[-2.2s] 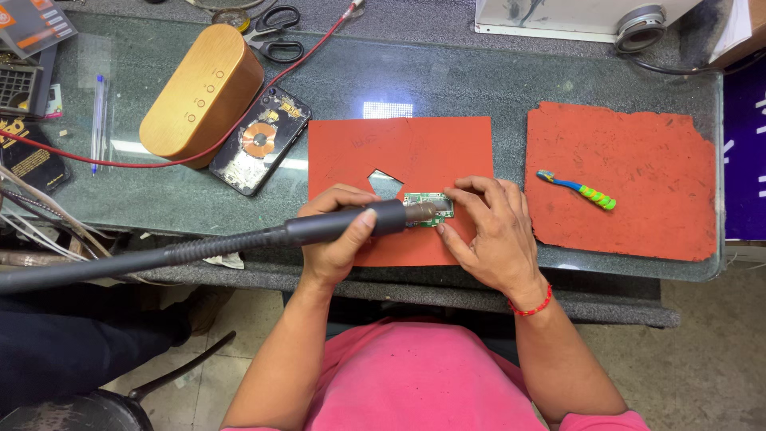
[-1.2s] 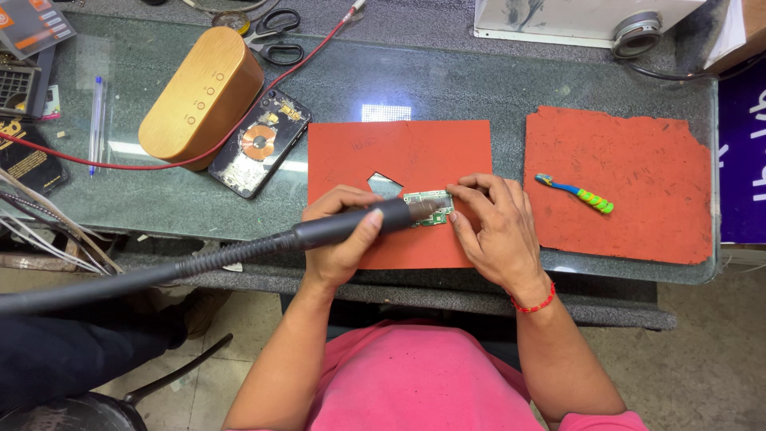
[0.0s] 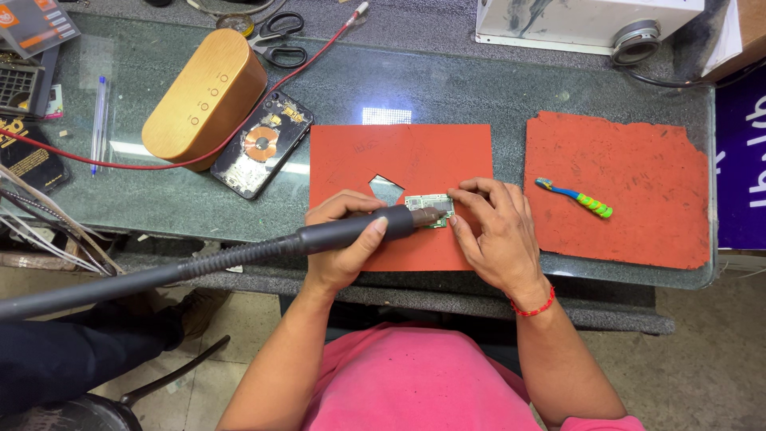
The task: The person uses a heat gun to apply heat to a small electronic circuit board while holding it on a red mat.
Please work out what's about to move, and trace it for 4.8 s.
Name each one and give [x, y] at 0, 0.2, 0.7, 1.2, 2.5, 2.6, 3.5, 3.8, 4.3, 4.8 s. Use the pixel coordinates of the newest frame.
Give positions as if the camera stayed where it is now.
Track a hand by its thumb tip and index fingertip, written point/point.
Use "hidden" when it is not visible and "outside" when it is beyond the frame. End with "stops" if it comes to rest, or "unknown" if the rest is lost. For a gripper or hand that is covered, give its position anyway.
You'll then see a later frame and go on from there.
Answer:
left hand: [385, 223]/[378, 210] [379, 218]/[375, 207] [369, 212]/[366, 204] [371, 213]/[367, 205] [380, 222]/[376, 211] [369, 213]/[365, 204] [367, 213]/[366, 205] [373, 215]/[369, 205] [374, 223]/[370, 209] [385, 224]/[379, 212]

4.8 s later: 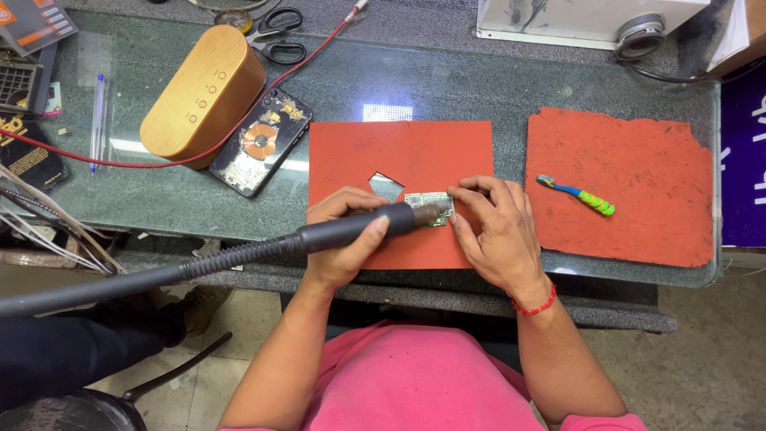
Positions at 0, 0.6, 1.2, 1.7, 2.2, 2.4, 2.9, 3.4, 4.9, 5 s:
black heat gun with hose: [364, 226] [354, 231] [361, 138] [396, 95] [390, 113] [388, 110] [361, 109] [373, 122] [382, 129] [384, 130]
left hand: [385, 221]/[379, 209] [374, 225]/[377, 202] [391, 137]/[390, 141] [430, 90]/[409, 97] [419, 108]/[392, 117] [419, 102]/[387, 114] [399, 113]/[396, 122] [416, 131]/[404, 137] [425, 143]/[406, 146] [429, 142]/[411, 147]
right hand: [452, 217]/[452, 192] [452, 218]/[452, 192] [449, 221]/[449, 194] [445, 208]/[448, 184] [398, 177]/[421, 120] [399, 173]/[423, 125] [447, 201]/[449, 151] [439, 206]/[435, 175] [436, 201]/[451, 172] [436, 201]/[448, 170]

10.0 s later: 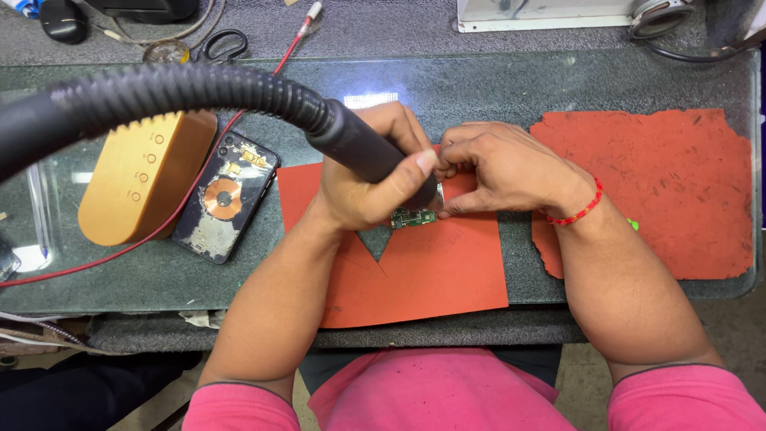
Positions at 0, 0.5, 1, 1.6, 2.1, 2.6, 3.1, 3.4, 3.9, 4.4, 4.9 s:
right hand: [447, 212]/[454, 177] [445, 211]/[453, 177] [445, 214]/[446, 178] [445, 213]/[452, 177] [446, 214]/[455, 180] [446, 216]/[444, 179] stops

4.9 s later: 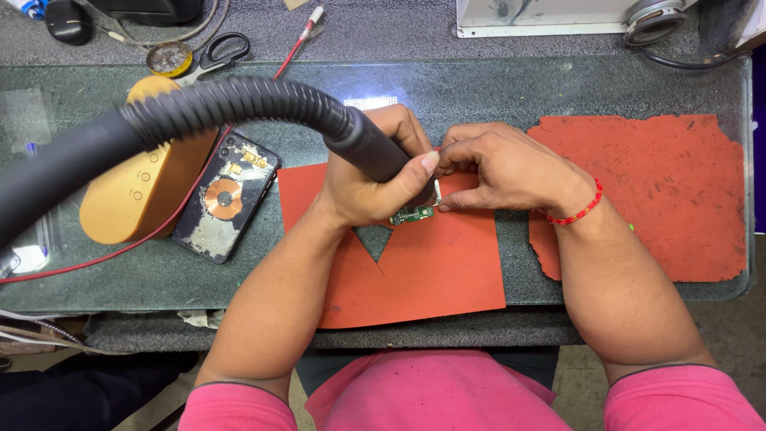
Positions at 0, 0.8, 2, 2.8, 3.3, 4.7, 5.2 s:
black heat gun with hose: [376, 152] [373, 151] [380, 154] [372, 147] [375, 148] [358, 144] [372, 142]
left hand: [431, 159]/[412, 167] [429, 150]/[408, 159] [438, 164]/[415, 170] [432, 148]/[410, 158] [433, 151]/[407, 160] [415, 145]/[397, 154] [426, 146]/[406, 155]

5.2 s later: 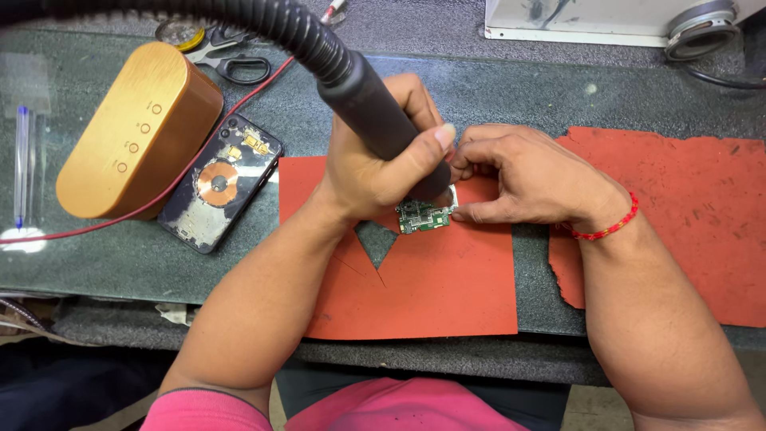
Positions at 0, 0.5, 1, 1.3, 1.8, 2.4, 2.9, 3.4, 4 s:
black heat gun with hose: [385, 127] [399, 130] [406, 128] [399, 127] [389, 128] [395, 136] [395, 132] [390, 131] [386, 133]
left hand: [445, 137]/[422, 146] [455, 146]/[424, 151] [459, 148]/[417, 151] [454, 142]/[419, 148] [453, 141]/[425, 151] [461, 150]/[432, 159] [462, 153]/[430, 157] [458, 148]/[430, 152] [457, 148]/[430, 154]

